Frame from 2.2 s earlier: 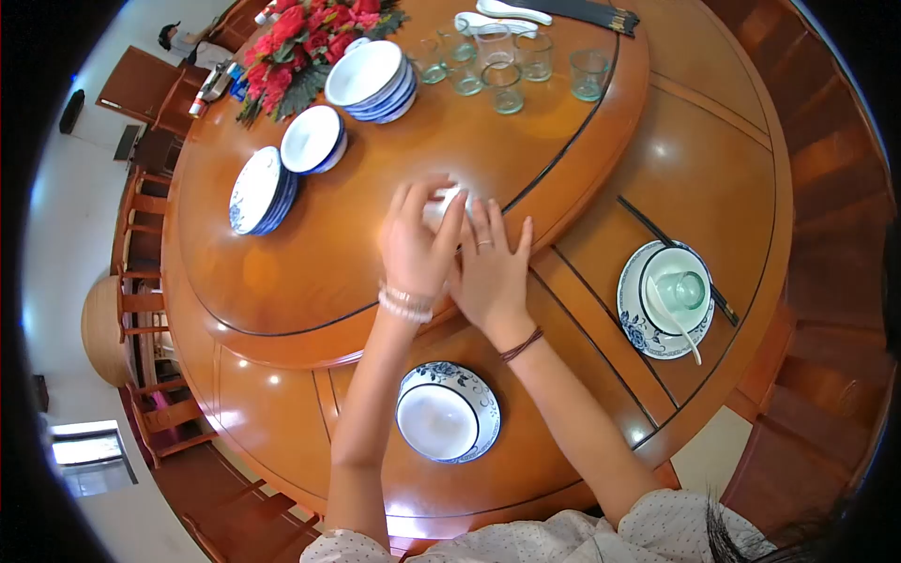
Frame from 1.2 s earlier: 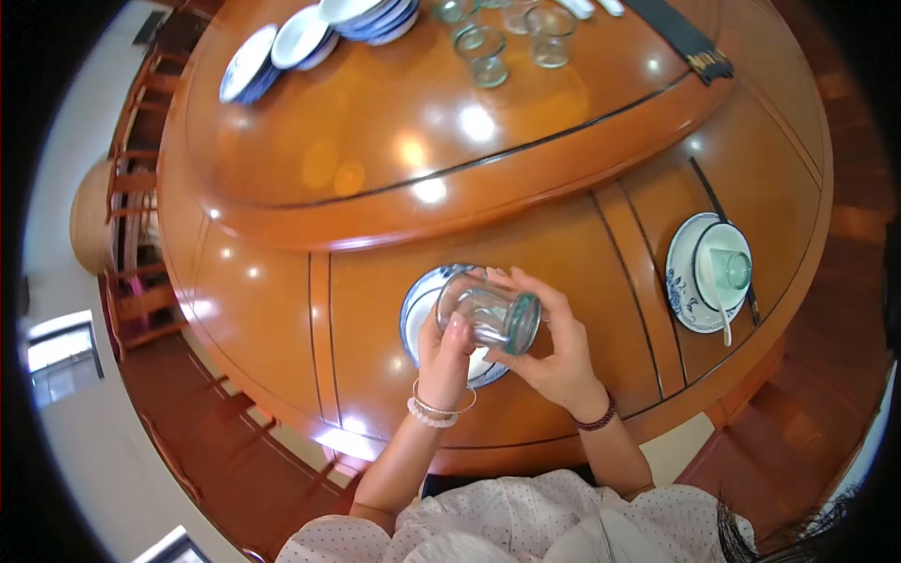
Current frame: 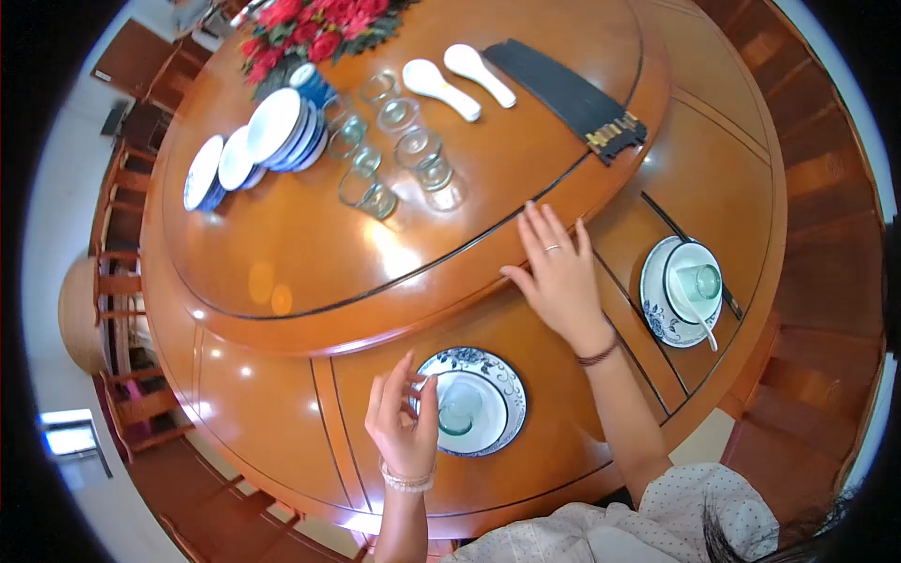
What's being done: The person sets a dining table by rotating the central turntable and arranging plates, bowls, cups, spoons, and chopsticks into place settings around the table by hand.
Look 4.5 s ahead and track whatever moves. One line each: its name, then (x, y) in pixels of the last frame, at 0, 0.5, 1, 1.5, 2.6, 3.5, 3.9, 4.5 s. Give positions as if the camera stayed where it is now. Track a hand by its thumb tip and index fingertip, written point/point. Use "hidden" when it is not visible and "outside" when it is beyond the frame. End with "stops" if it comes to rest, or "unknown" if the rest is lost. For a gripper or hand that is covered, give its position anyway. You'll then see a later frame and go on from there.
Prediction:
pair of black chopsticks: hidden (545, 112) (507, 132) (495, 235) (526, 443) (494, 395) (526, 400) (515, 413)
white ceramic spoon: (439, 87) (439, 87) (439, 87) (439, 87) (439, 87) (361, 129) (373, 367) (434, 439)
left hand: (427, 381)/(411, 356) (575, 134)/(543, 127) (529, 168)/(491, 165) (500, 309)/(480, 305) (498, 496)/(489, 486) (385, 145)/(360, 151) (407, 407)/(396, 397) (461, 466)/(439, 456)
right hand: (509, 275)/(525, 225) (497, 289)/(501, 251) (488, 336)/(480, 295) (550, 352)/(543, 336) (531, 459)/(523, 464) (506, 426)/(497, 431) (532, 419)/(523, 426) (520, 419)/(522, 426)

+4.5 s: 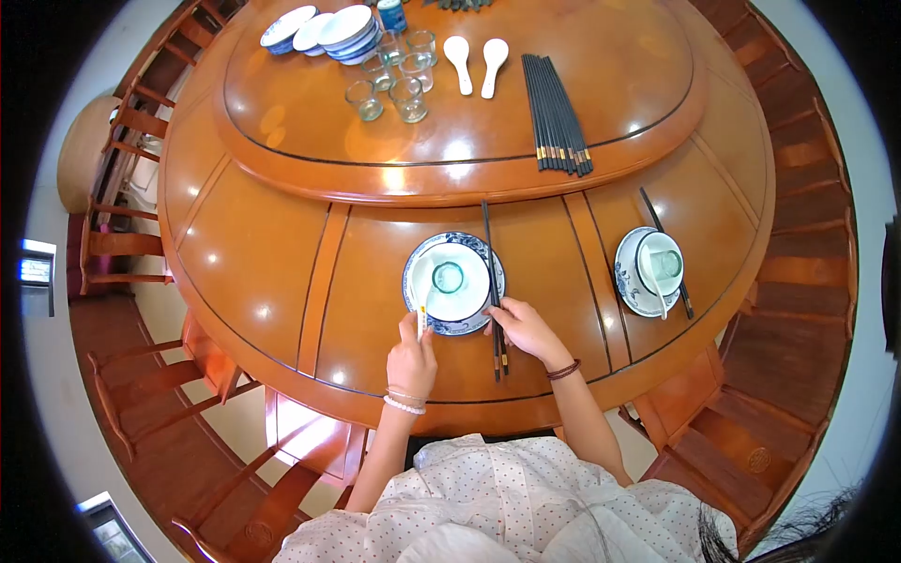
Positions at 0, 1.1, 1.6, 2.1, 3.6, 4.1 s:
round wooden turntable: (462, 70) (462, 70) (462, 70) (462, 70) (394, 40) (392, 25)
pair of black chopsticks: (494, 291) (499, 298) (494, 298) (487, 290) (488, 314) (488, 314)
white ceramic spoon: (421, 289) (431, 304) stops
left hand: (429, 329)/(413, 315) (439, 363)/(423, 345) (487, 352)/(495, 358) (487, 344)/(498, 347) (244, 337)/(249, 351) (216, 289)/(208, 279)
right hand: (492, 307)/(490, 318) (481, 312)/(494, 316) (483, 317)/(499, 318) (488, 323)/(501, 324) (279, 201)/(282, 157) (274, 190)/(286, 159)

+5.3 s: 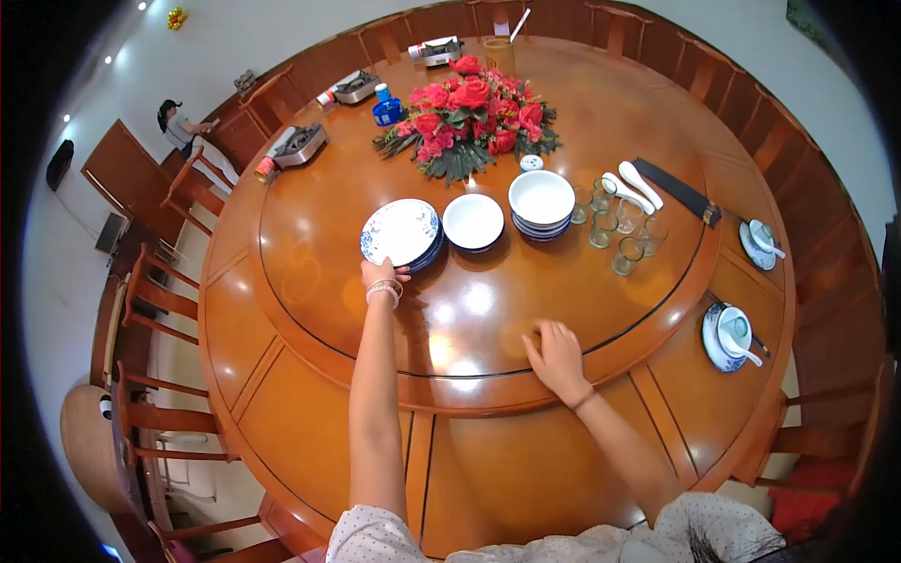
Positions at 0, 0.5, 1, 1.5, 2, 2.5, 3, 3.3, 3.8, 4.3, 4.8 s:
round wooden turntable: (479, 197) (479, 197) (479, 197) (479, 197) (479, 197) (479, 197) (479, 197) (479, 197) (517, 196) (555, 206) (638, 221)
blue and white floral plate: (400, 232) (384, 298) (434, 517) (567, 465) (598, 442) (615, 426) stops
white bowl with blue pattern: (473, 221) (473, 222) (471, 222) (652, 427) (673, 469) (615, 437) (615, 438) (621, 435) stops
small clear drinking glass: (626, 256) (626, 256) (626, 256) (626, 256) (626, 256) (626, 256) (626, 256) (626, 256) (626, 256) (610, 267) (658, 384)
left hand: (387, 256)/(380, 256) (381, 335)/(373, 325) (437, 518)/(416, 502) (553, 501)/(537, 480) (599, 484)/(581, 466) (607, 485)/(577, 470) (585, 505)/(573, 491) (587, 503)/(580, 492) (619, 382)/(604, 369) (625, 276)/(597, 263) (644, 387)/(634, 378)
right hand: (526, 336)/(538, 320) (491, 241)/(501, 242) (496, 224)/(499, 222) (684, 450)/(685, 433) (698, 491)/(698, 481) (660, 454)/(661, 441) (668, 454)/(668, 441) (687, 371)/(694, 348) (645, 346)/(662, 316) (616, 371)/(640, 332) (668, 405)/(686, 364)

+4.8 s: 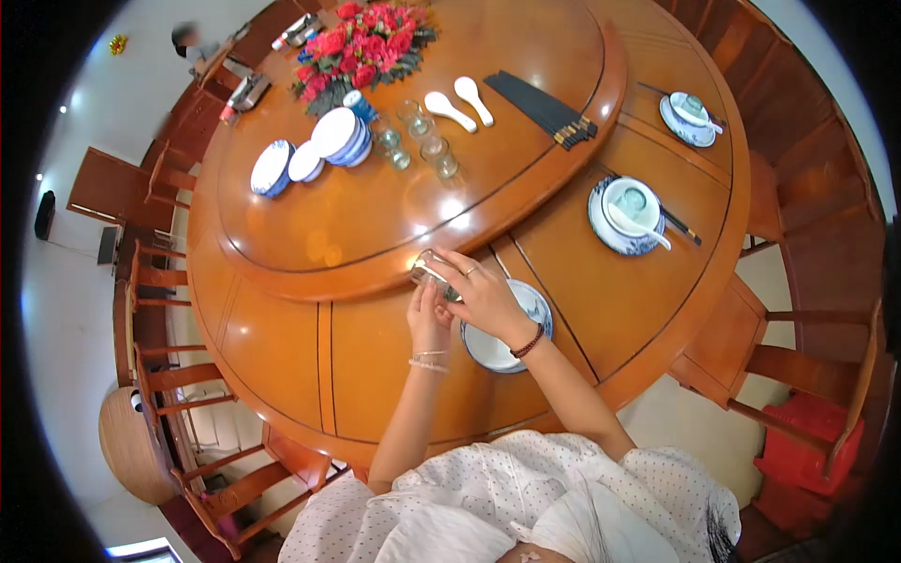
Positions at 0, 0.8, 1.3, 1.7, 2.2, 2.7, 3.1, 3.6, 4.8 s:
round wooden turntable: (408, 124) (408, 124) (408, 124) (408, 124) (408, 124) (434, 133) (437, 117) (412, 113) (412, 113)
small clear drinking glass: (438, 276) (508, 327) stops
white ceramic spoon: (472, 99) (472, 99) (462, 107) (459, 106) (481, 283) (487, 347) (494, 336) (499, 341) (499, 341)
pair of black chopsticks: hidden hidden hidden hidden hidden hidden hidden (514, 141) (539, 170)
left hand: (430, 279)/(433, 270) (471, 212)/(450, 187) (483, 130)/(463, 140) (470, 124)/(456, 136) (483, 330)/(473, 335) (496, 385)/(481, 382) (506, 373)/(485, 348) (511, 378)/(477, 347) (472, 406)/(457, 390)
right hand: (447, 299)/(440, 255) (513, 341)/(513, 317) (553, 346)/(566, 317) (548, 309)/(553, 289) (587, 288)/(592, 270) (529, 224)/(518, 193) (516, 241)/(512, 199) (520, 181)/(516, 172) (560, 221)/(561, 211)

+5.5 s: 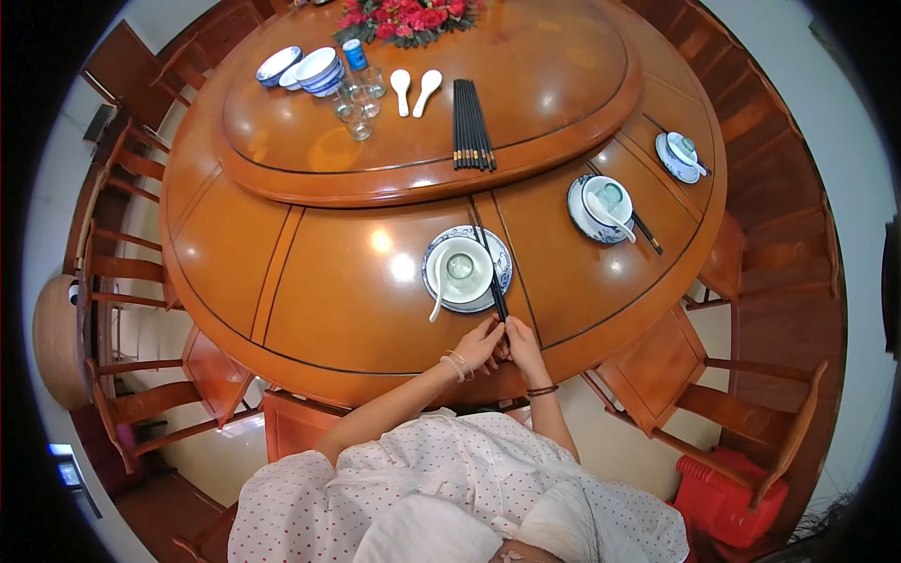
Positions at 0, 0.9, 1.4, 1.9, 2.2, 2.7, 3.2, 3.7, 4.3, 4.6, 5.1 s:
round wooden turntable: (427, 73) (427, 73) (427, 73) (370, 84) (369, 82) (382, 79) stops
blue and white floral plate: (277, 63) (277, 63) (277, 63) (277, 63) (277, 63) (276, 63) (274, 64) (208, 198) (284, 264) (296, 263) (282, 270)
left hand: (503, 324)/(501, 320) (479, 338)/(480, 342) (348, 348)/(343, 353) (182, 239)/(187, 248) (210, 139)/(216, 137) (259, 70)/(260, 80) (257, 73)/(260, 74) (192, 215)/(196, 207) (256, 269)/(265, 255) (267, 266)/(275, 255) (253, 277)/(255, 252)
right hand: (508, 317)/(493, 316) (514, 317)/(513, 321) (367, 229)/(372, 233) (258, 161)/(273, 146) (260, 163)/(273, 147) (259, 162)/(272, 146) (260, 162)/(272, 147) (253, 167)/(261, 159) (280, 291)/(301, 283) (300, 289)/(320, 281) (287, 270)/(296, 270)

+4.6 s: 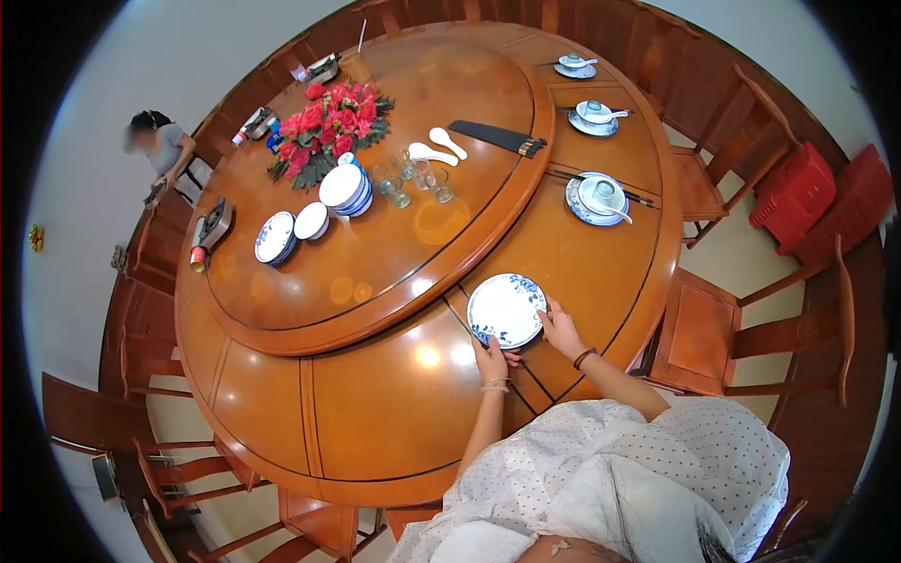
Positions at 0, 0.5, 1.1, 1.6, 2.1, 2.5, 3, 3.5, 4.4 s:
white bowl with blue pattern: (339, 186) (339, 186) (339, 186) (338, 187) (447, 309) (515, 323) stops
small clear drinking glass: (442, 187) (442, 187) (442, 187) (442, 187) (442, 187) (442, 187) (442, 187) (442, 187) (513, 306)
left hand: (493, 334)/(484, 326) (490, 358)/(458, 351) (336, 202)/(328, 214) (330, 204)/(327, 201) (438, 320)/(423, 316) (508, 342)/(491, 336) (509, 335)/(487, 333) (495, 337)/(481, 334) (502, 348)/(492, 340)
right hand: (539, 312)/(544, 292) (531, 294)/(536, 288) (442, 238)/(435, 227) (445, 240)/(436, 229) (444, 242)/(439, 236) (519, 291)/(512, 287) (529, 296)/(524, 285) (451, 201)/(467, 172) (523, 314)/(507, 290)

